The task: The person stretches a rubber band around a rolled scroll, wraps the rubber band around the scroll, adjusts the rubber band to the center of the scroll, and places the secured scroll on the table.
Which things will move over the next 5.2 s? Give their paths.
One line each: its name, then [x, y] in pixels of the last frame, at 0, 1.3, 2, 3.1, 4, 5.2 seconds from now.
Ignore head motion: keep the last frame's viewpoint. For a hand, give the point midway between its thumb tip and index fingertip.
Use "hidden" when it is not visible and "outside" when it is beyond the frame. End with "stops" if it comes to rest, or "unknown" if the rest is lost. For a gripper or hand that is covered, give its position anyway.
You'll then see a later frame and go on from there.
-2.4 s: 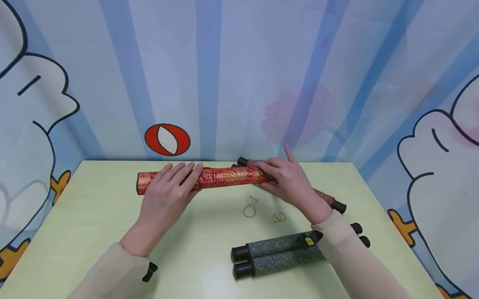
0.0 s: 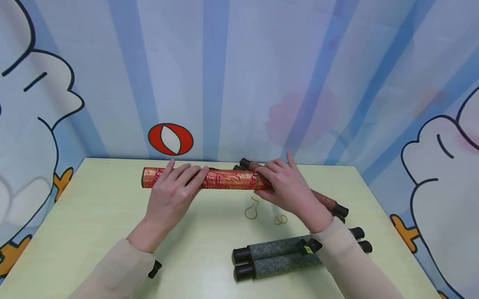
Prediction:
right hand: [254, 178] [249, 176] [245, 176] [247, 175] [239, 180] [236, 180]

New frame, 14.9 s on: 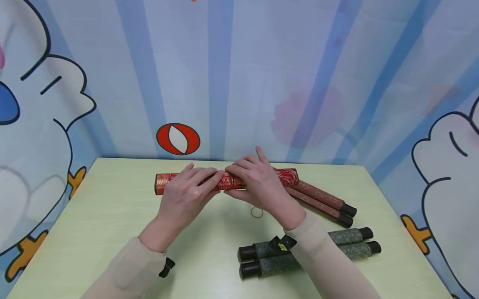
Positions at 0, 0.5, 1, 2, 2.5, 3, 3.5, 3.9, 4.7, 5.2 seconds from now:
red and gold rolled scroll: [226, 180] [220, 180] [189, 181] [160, 176] [150, 175] stops
yellow rubber band: [230, 181] [225, 180] [194, 181] [167, 176] [154, 174] [154, 174] hidden hidden [153, 174] [153, 174]
left hand: [223, 179] [215, 180] [187, 181] [163, 175] [154, 174] [154, 173] [165, 169] [180, 177] [196, 196] [202, 207]
right hand: [227, 179] [232, 180] [237, 178] [238, 197] [245, 199] [255, 194] [261, 191] [261, 191] [259, 194] [260, 196]

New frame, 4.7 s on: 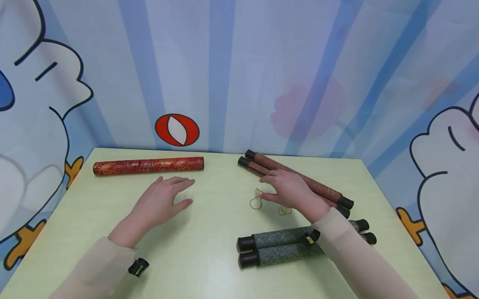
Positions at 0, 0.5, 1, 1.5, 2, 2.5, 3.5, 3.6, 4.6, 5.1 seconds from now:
yellow rubber band: [256, 200] [256, 200] [256, 200] [256, 201] [257, 201] [251, 185] [248, 192] [247, 192] [245, 191] [244, 181]
left hand: [195, 189] [201, 199] [208, 204] [210, 206] [212, 206] [217, 199] [240, 189] [241, 192] [236, 187] [241, 190]
right hand: [259, 186] [259, 189] [258, 190] [258, 189] [255, 188] [252, 177] [246, 180] [246, 181] [251, 177] [248, 157]

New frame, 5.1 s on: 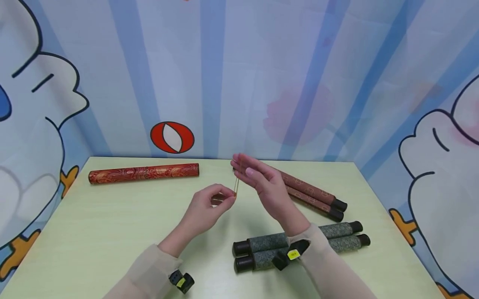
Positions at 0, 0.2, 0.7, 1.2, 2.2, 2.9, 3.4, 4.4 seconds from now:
yellow rubber band: [237, 184] [237, 179] [242, 177] [249, 174] [270, 178] [270, 179] [273, 179] [282, 182]
gray-green double scroll with black caps: [300, 247] [300, 247] [300, 247] [300, 247] [300, 247] [300, 247] [299, 244] [279, 240]
left hand: [235, 194] [237, 196] [238, 196] [242, 192] [273, 229] [279, 246] [275, 246] [251, 230]
right hand: [241, 162] [239, 163] [238, 165] [241, 170] [259, 177] [260, 178] [261, 177] [270, 178]

